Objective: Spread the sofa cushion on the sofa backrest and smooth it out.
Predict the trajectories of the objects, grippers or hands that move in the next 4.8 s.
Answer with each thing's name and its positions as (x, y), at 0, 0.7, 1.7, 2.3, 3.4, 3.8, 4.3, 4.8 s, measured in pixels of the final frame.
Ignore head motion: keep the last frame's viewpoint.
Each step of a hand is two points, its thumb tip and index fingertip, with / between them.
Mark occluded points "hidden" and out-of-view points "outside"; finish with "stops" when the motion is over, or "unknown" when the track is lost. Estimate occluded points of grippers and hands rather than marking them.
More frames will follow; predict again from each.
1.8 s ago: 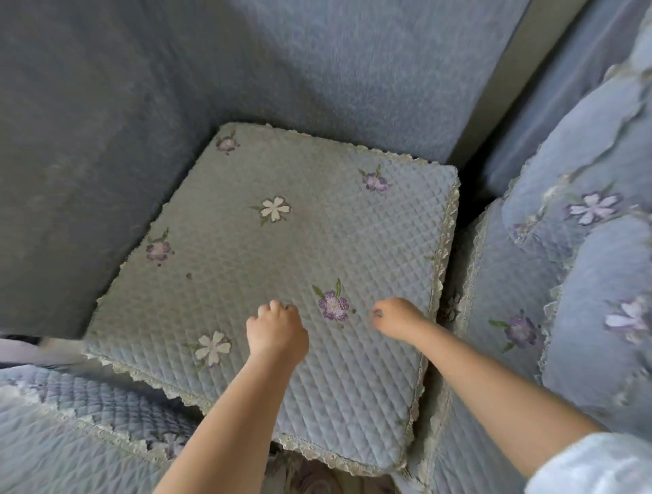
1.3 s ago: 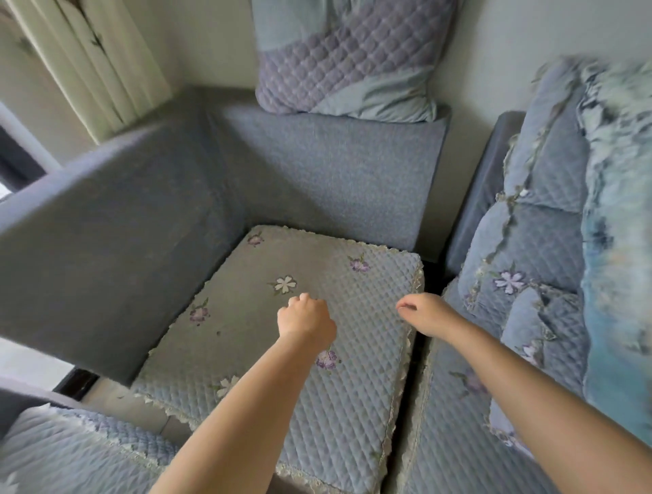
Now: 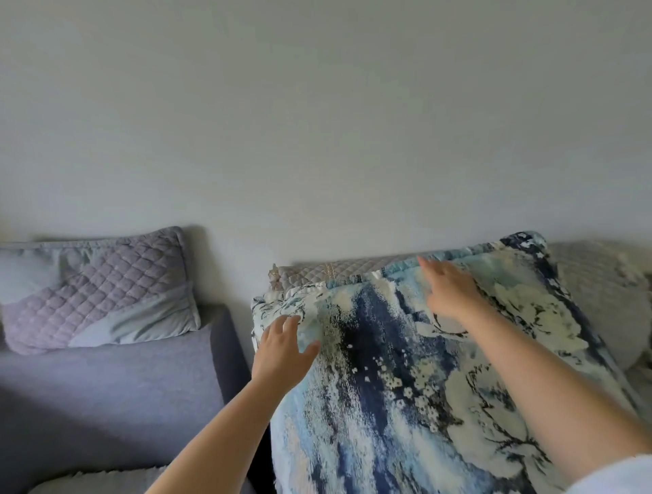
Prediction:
blue floral cushion: (433, 392) (435, 411) outside outside outside (125, 455) (154, 444) (133, 441)
left hand: (317, 335)/(298, 306) (290, 372)/(274, 311) outside outside outside outside outside outside
right hand: (437, 293)/(416, 254) (360, 340)/(355, 347) outside outside outside (7, 392)/(37, 363) (83, 406)/(89, 362) (59, 386)/(30, 387)

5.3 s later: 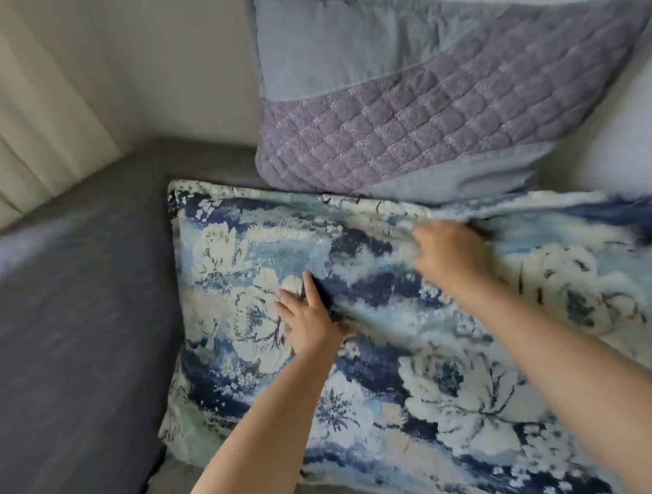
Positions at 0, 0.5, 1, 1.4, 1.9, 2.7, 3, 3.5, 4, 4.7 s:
blue floral cushion: (392, 341) (388, 347) (381, 336) (371, 340) (351, 322) (323, 277) stops
left hand: (347, 325)/(300, 267) (283, 253)/(288, 212) (270, 204)/(284, 204) (273, 251)/(282, 219) (405, 299)/(403, 255) outside outside outside unknown
right hand: (433, 239)/(418, 238) (417, 279)/(426, 287) (430, 218)/(475, 242) (389, 273)/(404, 260) (509, 316)/(500, 266) outside outside outside unknown

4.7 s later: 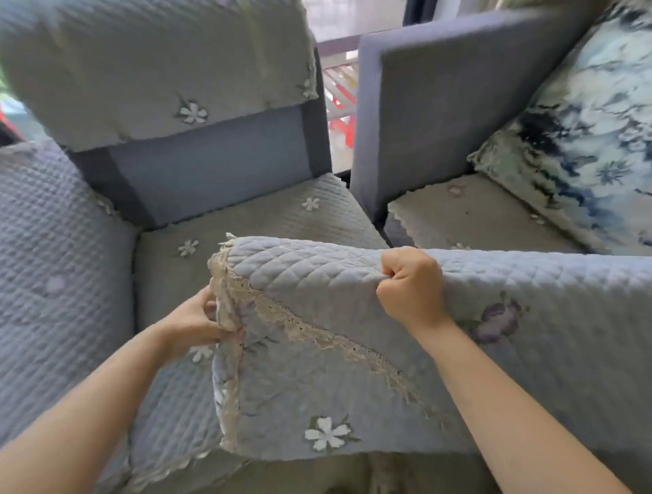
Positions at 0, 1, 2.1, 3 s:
grey quilted cushion with V-shaped lace trim: (469, 351) (199, 133) (215, 160) (211, 137)
left hand: (238, 343)/(247, 287) (76, 182)/(77, 177) (176, 165)/(136, 160) (148, 26)/(128, 9)
right hand: (395, 285)/(395, 277) (159, 116)/(149, 106) (227, 141)/(256, 111) (221, 71)/(226, 56)

